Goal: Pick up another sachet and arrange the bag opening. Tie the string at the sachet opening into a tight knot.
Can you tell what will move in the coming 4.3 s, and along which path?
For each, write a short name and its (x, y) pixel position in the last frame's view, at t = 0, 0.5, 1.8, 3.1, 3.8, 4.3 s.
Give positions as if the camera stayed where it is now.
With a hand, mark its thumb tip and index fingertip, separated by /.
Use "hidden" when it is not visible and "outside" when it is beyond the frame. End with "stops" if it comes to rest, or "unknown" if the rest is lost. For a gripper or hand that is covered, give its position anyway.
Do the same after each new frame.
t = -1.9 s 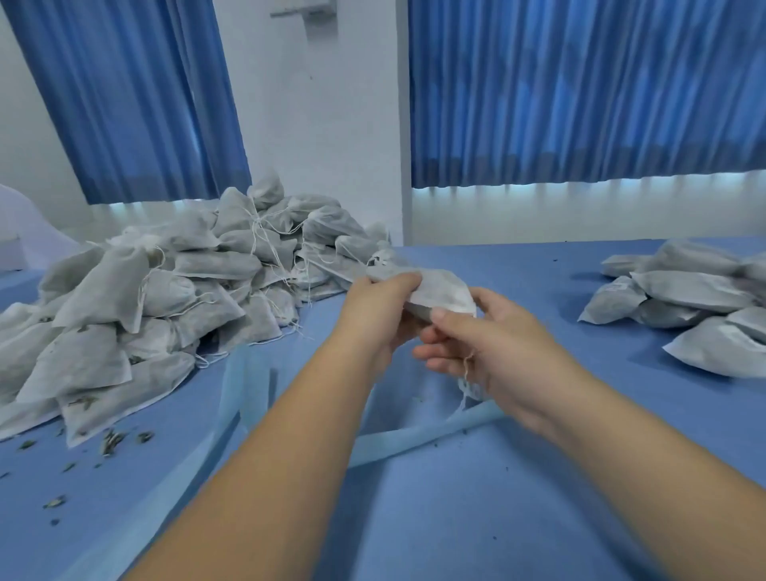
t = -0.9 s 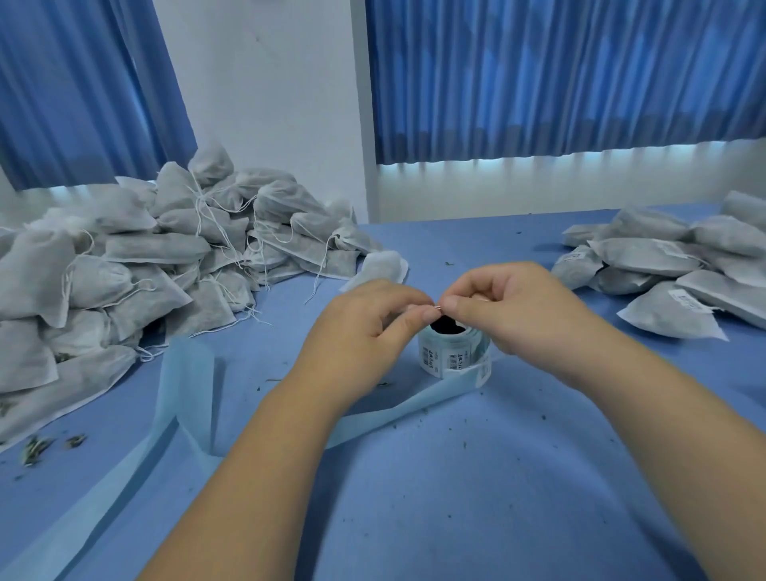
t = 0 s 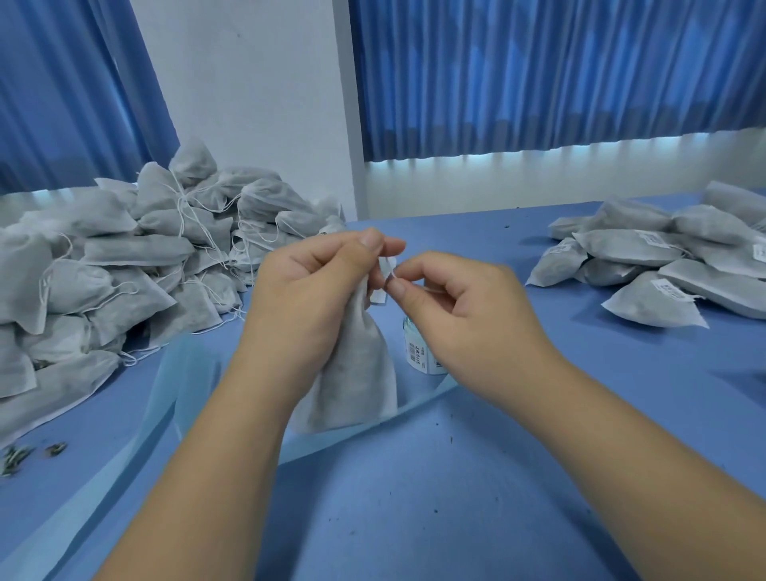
white drawstring sachet: (353, 365) (340, 369) (378, 429) (378, 435) (371, 436) (368, 427)
left hand: (376, 236)/(395, 266) (416, 286)/(426, 308) (424, 299)/(421, 324) (431, 317)/(430, 345) (440, 329)/(435, 336) (437, 318)/(426, 324)
right hand: (391, 284)/(389, 302) (423, 270)/(420, 285) (427, 306)/(425, 319) (429, 333)/(423, 343) (442, 336)/(440, 342) (416, 320)/(424, 302)

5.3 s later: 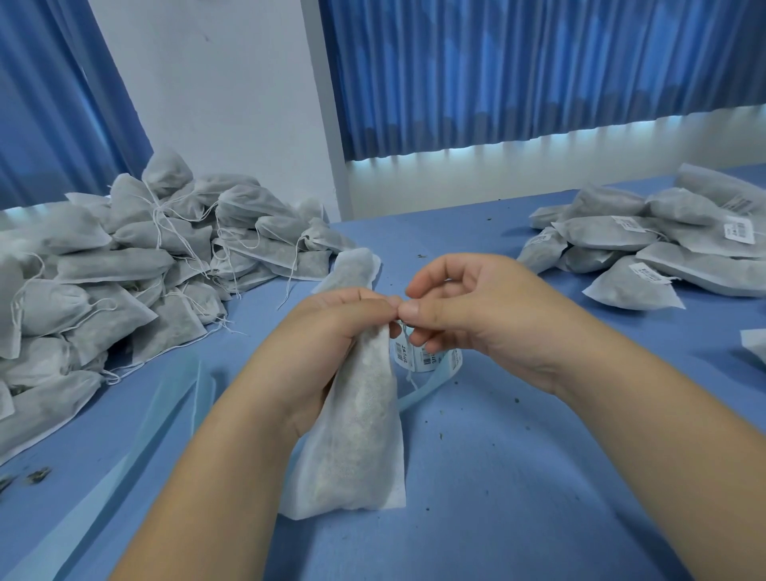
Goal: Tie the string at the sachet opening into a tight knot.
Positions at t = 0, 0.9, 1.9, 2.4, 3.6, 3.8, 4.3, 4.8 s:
left hand: (405, 313)/(401, 326) (400, 307)/(399, 328) (405, 305)/(401, 339) (398, 299)/(392, 330) (409, 298)/(406, 333) (410, 297)/(410, 327) (416, 309)/(410, 339) (407, 306)/(405, 334)
right hand: (396, 315)/(410, 299) (404, 320)/(402, 340) (402, 320)/(408, 323) (397, 316)/(404, 328) (404, 323)/(412, 333) (414, 315)/(422, 322) (420, 277)/(437, 283) (438, 272)/(460, 279)

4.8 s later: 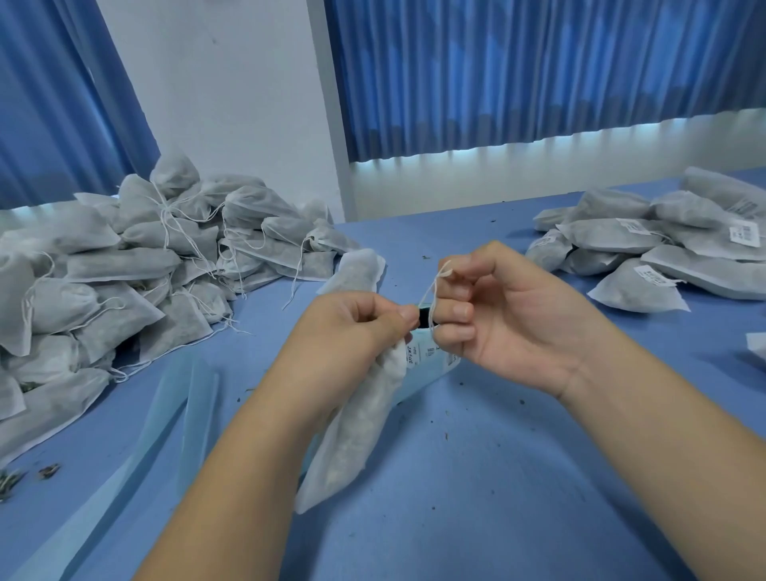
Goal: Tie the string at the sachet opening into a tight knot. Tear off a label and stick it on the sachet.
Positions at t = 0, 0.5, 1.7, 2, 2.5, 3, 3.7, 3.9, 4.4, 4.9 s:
white drawstring sachet: (357, 429) (345, 410) (377, 363) (385, 370) (383, 346) (392, 397) (383, 409) (384, 409) (378, 405) (372, 395)
white barcode label: hidden hidden hidden hidden hidden hidden hidden hidden (448, 365) (452, 345)
left hand: (413, 307)/(412, 334) (389, 287)/(392, 311) (375, 294)/(385, 317) (394, 288)/(412, 316) (383, 316)/(405, 308) (401, 363)/(400, 368) (400, 364)/(414, 373) (398, 362)/(403, 367) (390, 375)/(391, 375) (384, 366)/(386, 374)
right hand: (445, 273)/(467, 281) (456, 293)/(464, 298) (432, 290)/(439, 298) (404, 339)/(407, 342) (413, 321)/(385, 315) (452, 347)/(435, 344) (434, 364)/(440, 370) (434, 361)/(440, 369) (459, 359)/(445, 341) (464, 353)/(447, 344)

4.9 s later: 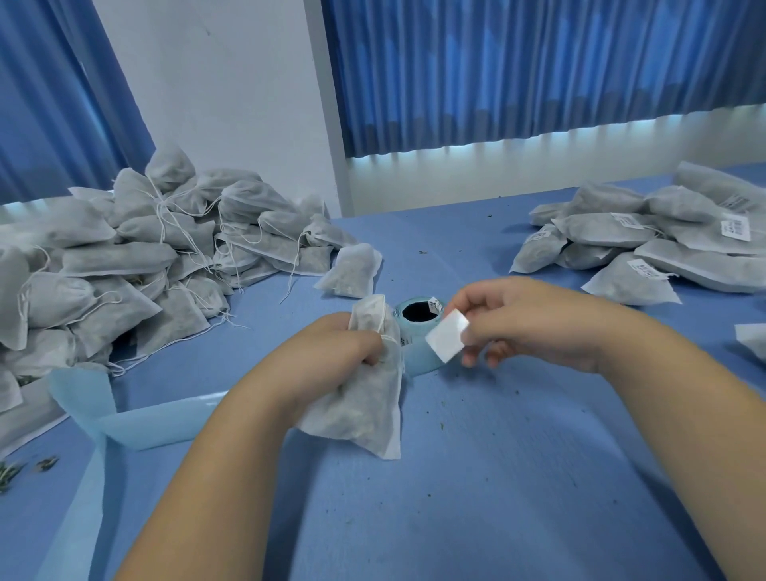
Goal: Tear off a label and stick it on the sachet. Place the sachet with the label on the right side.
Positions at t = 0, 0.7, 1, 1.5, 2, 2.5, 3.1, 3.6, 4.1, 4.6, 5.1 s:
white drawstring sachet: (369, 386) (384, 378) (381, 378) (371, 366) (378, 343) (398, 350) (403, 345) (449, 302) (728, 278) stops
white barcode label: (448, 337) (404, 290) (389, 292) (383, 304) (381, 303) (398, 318) (403, 302) (492, 269) outside hidden hidden
left hand: (380, 357)/(383, 365) (403, 356)/(425, 339) (400, 347)/(433, 326) (384, 343)/(412, 317) (395, 301)/(414, 298) (409, 277)/(413, 300) (417, 289)/(415, 294) (442, 272)/(456, 280) (558, 244)/(570, 242) (355, 268)/(365, 265) (199, 296)/(205, 294)
right hand: (460, 344)/(443, 336) (417, 299)/(411, 294) (411, 296)/(396, 295) (405, 324)/(375, 323) (408, 292)/(403, 278) (393, 310)/(403, 314) (406, 274)/(412, 312) (495, 309)/(477, 315) (677, 223)/(672, 238) (397, 265)/(392, 270) (307, 322)/(296, 323)

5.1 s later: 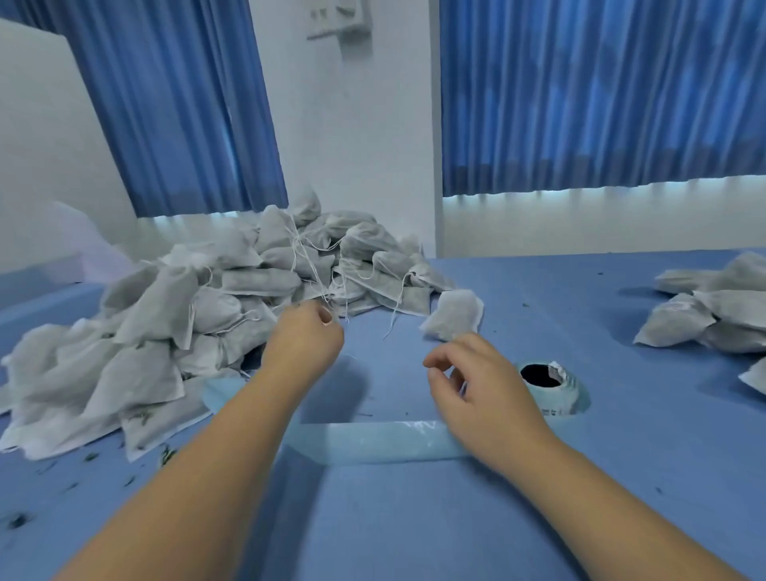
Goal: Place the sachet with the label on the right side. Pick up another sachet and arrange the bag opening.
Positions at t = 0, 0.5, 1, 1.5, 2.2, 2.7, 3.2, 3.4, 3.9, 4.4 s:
white drawstring sachet: (248, 328) (253, 327) (300, 317) (504, 324) (470, 343) (456, 379) (443, 438) (447, 456) (475, 504) (482, 495)
left hand: (325, 325)/(330, 325) (263, 328)/(267, 336) (299, 337)/(301, 329) (453, 343)/(472, 336) (486, 309)/(483, 308) (458, 281)/(502, 320) (527, 343)/(538, 416) (532, 359)/(542, 433) (521, 437)/(528, 453) (539, 365)/(555, 394)
right hand: (429, 369)/(420, 369) (411, 378)/(404, 386) (418, 375)/(408, 382) (512, 285)/(494, 294) (447, 361)/(454, 360) (489, 309)/(487, 285) (481, 374)/(476, 400) (499, 417)/(529, 432) (534, 370)/(562, 405) (560, 324)/(584, 362)

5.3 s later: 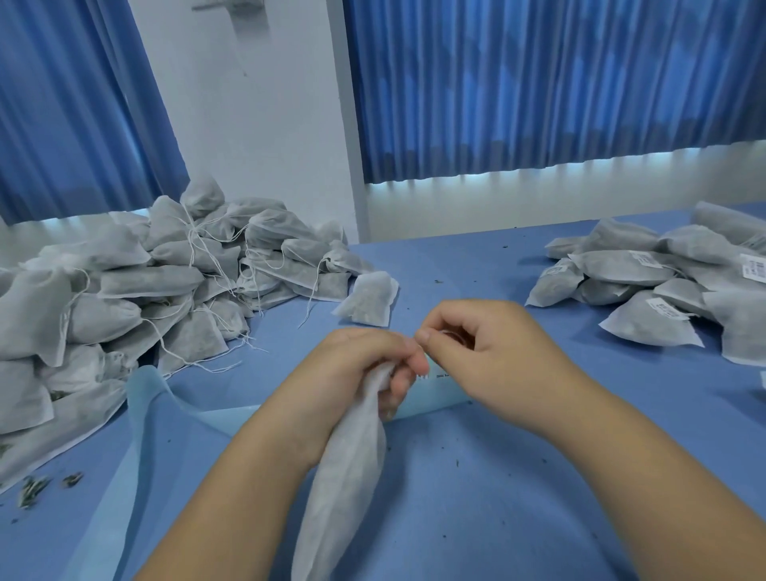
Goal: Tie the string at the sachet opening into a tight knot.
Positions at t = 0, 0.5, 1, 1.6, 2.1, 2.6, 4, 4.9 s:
white drawstring sachet: (345, 477) (342, 479) (353, 479) (358, 469) (364, 466) (361, 454) (350, 465) (344, 465)
left hand: (415, 358)/(419, 378) (395, 332)/(385, 350) (406, 355)/(405, 377) (404, 342)/(394, 360) (411, 333)/(404, 359) (401, 330)/(410, 348) (406, 336)/(402, 356) (396, 340)/(387, 365)
right hand: (416, 333)/(424, 359) (396, 334)/(400, 353) (414, 364)/(420, 372) (398, 343)/(422, 335) (414, 347)/(402, 352) (409, 341)/(411, 367) (426, 332)/(433, 348) (427, 317)/(442, 329)

